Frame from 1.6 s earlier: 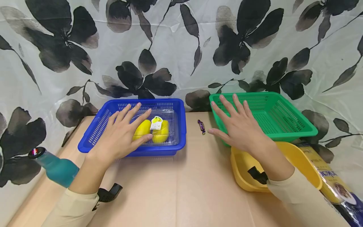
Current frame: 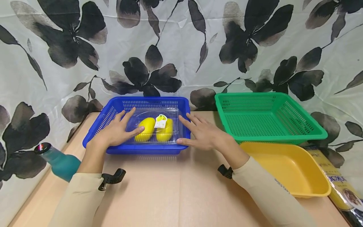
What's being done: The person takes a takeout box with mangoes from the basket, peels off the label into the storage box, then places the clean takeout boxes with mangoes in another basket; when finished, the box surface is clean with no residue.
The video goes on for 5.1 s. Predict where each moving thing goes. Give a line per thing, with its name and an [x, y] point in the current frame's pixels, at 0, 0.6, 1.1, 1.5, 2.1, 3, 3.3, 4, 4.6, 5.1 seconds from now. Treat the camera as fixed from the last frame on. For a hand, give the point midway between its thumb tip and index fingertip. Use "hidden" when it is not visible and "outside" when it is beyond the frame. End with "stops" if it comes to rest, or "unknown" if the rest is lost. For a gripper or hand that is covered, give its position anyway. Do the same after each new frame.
clear plastic takeout box with two mangoes: [155, 126] [155, 126] [152, 126] [151, 124] [150, 113] [170, 124] [179, 131] [195, 162] [207, 180] [202, 188]
white label with mango picture: [161, 122] [161, 122] [162, 123] [160, 120] [162, 112] [185, 128] [193, 134] [208, 159] [218, 174] [211, 183]
left hand: [136, 117] [137, 120] [135, 117] [132, 115] [129, 107] [141, 119] [148, 125] [156, 159] [164, 179] [166, 188]

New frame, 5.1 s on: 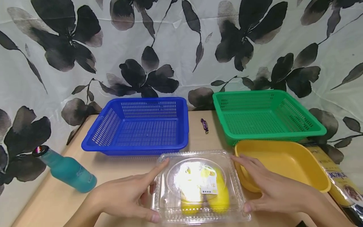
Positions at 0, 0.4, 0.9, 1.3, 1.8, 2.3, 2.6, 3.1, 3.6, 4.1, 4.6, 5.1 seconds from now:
white label with mango picture: [208, 181] [207, 181] [206, 181] [206, 181] [206, 181] [204, 177] [206, 176] [210, 168] [226, 163] [243, 156] [259, 153] [268, 157]
left hand: [162, 187] [163, 186] [158, 181] [169, 188] stops
right hand: [237, 180] [233, 180] [225, 171] [206, 177] [198, 186] [202, 190] [202, 186] [211, 168] [228, 159] [245, 152] [263, 153] [269, 157]

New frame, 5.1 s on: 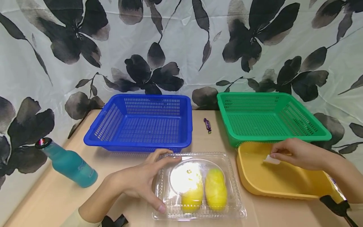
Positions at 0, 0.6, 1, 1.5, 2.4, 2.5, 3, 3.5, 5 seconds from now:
white label with mango picture: [272, 160] [272, 164] [272, 168] stops
right hand: [273, 159] [273, 166] [268, 168] [268, 171] [263, 168] [261, 166] [247, 168] [226, 173] [226, 189]

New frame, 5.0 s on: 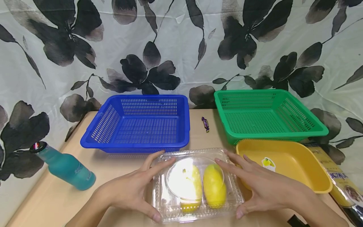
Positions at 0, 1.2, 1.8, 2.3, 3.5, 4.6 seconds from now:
clear plastic takeout box with two mangoes: [197, 185] [221, 161] [239, 132] [252, 114] [259, 112] [254, 120]
left hand: [167, 187] [187, 168] [205, 136] [219, 117] [238, 114] [239, 120]
right hand: [225, 188] [257, 170] [273, 141] [280, 123] [276, 103] [267, 113]

